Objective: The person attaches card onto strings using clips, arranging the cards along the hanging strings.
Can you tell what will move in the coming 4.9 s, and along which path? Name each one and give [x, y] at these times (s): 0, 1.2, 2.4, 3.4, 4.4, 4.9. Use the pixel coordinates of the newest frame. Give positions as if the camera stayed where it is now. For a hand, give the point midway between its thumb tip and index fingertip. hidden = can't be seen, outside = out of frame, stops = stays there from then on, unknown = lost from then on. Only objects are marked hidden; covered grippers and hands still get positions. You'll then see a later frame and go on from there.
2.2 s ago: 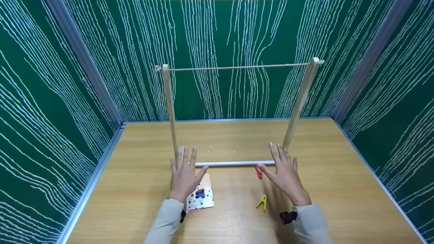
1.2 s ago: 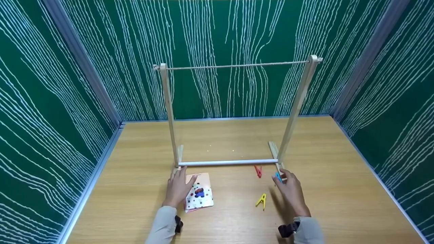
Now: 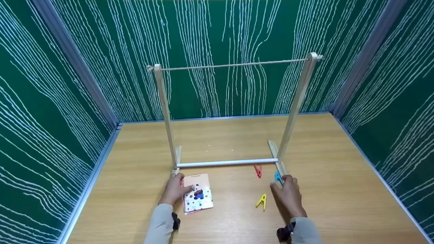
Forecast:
panda card with polka dots: [198, 192] [198, 193] [199, 192] [199, 190] [222, 164] [232, 152]
blue clothespin: [278, 178] [276, 179] [274, 181] [275, 175] [278, 150] [279, 136]
left hand: [198, 180] [198, 181] [199, 180] [200, 172] [218, 150] [228, 137]
right hand: [286, 179] [285, 180] [284, 183] [288, 170] [289, 144] [293, 130]

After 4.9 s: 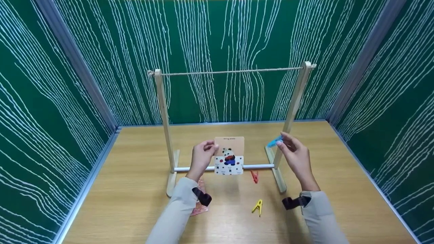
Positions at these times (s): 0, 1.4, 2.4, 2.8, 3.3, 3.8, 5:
panda card with polka dots: [229, 156] [251, 117] [262, 99] [264, 96] [265, 95] [267, 97] [270, 98]
blue clothespin: [275, 142] [282, 98] [289, 70] [289, 67] [287, 66] [284, 68] [280, 75]
left hand: [225, 142] [247, 103] [260, 85] [262, 82] [262, 81] [264, 83] [268, 85]
right hand: [289, 136] [296, 93] [307, 64] [307, 61] [304, 59] [299, 59] [293, 65]

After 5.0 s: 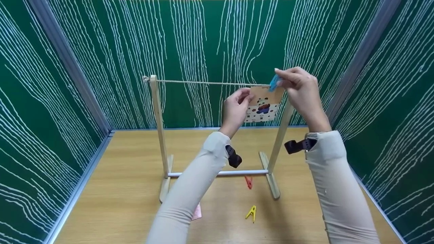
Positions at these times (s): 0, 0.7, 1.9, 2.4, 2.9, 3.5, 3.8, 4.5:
left hand: [262, 92] [260, 90] [233, 108] [221, 122] [209, 139] [198, 157] [192, 164] [186, 180]
right hand: [287, 74] [285, 74] [288, 96] [282, 120] [274, 140] [268, 165] [266, 179] [263, 208]

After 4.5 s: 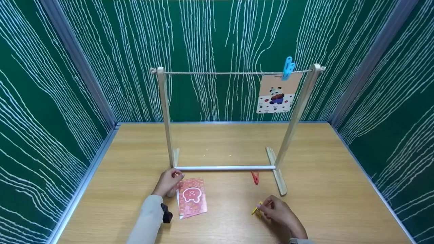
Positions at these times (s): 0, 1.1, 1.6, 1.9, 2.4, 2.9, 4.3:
red bear card: [192, 197] [194, 198] [194, 197] [195, 197] [196, 197] [195, 196] [202, 192]
yellow clothespin: [257, 208] [258, 207] [257, 207] [257, 208] [258, 208] [258, 206] [260, 200]
left hand: [192, 174] [190, 183] [190, 184] [190, 185] [189, 185] [188, 185] [197, 171]
right hand: [270, 205] [265, 210] [266, 211] [267, 211] [268, 211] [269, 209] [271, 189]

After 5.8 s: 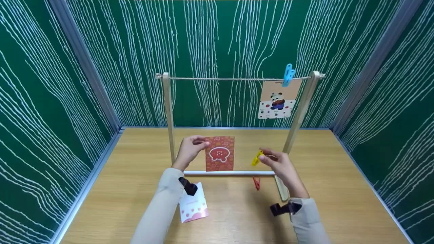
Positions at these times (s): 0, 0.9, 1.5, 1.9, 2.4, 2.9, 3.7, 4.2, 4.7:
red bear card: [220, 154] [228, 126] [234, 114] [238, 110] [241, 105] stops
yellow clothespin: [258, 158] [259, 117] [260, 94] [259, 86] [259, 77] [255, 78] [254, 78] [252, 79] [250, 83]
left hand: [217, 139] [224, 113] [229, 100] [233, 95] [236, 90] stops
right hand: [269, 152] [273, 111] [275, 88] [274, 79] [275, 71] [270, 71] [268, 70] [266, 70] [262, 75]

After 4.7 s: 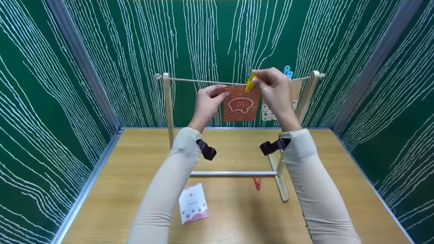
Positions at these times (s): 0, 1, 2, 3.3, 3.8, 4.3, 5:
left hand: [237, 88] [237, 91] [223, 110] [200, 169] [197, 179] [196, 185] [196, 189]
right hand: [262, 75] [257, 78] [269, 94] [273, 155] [271, 170] [269, 178] [263, 181]

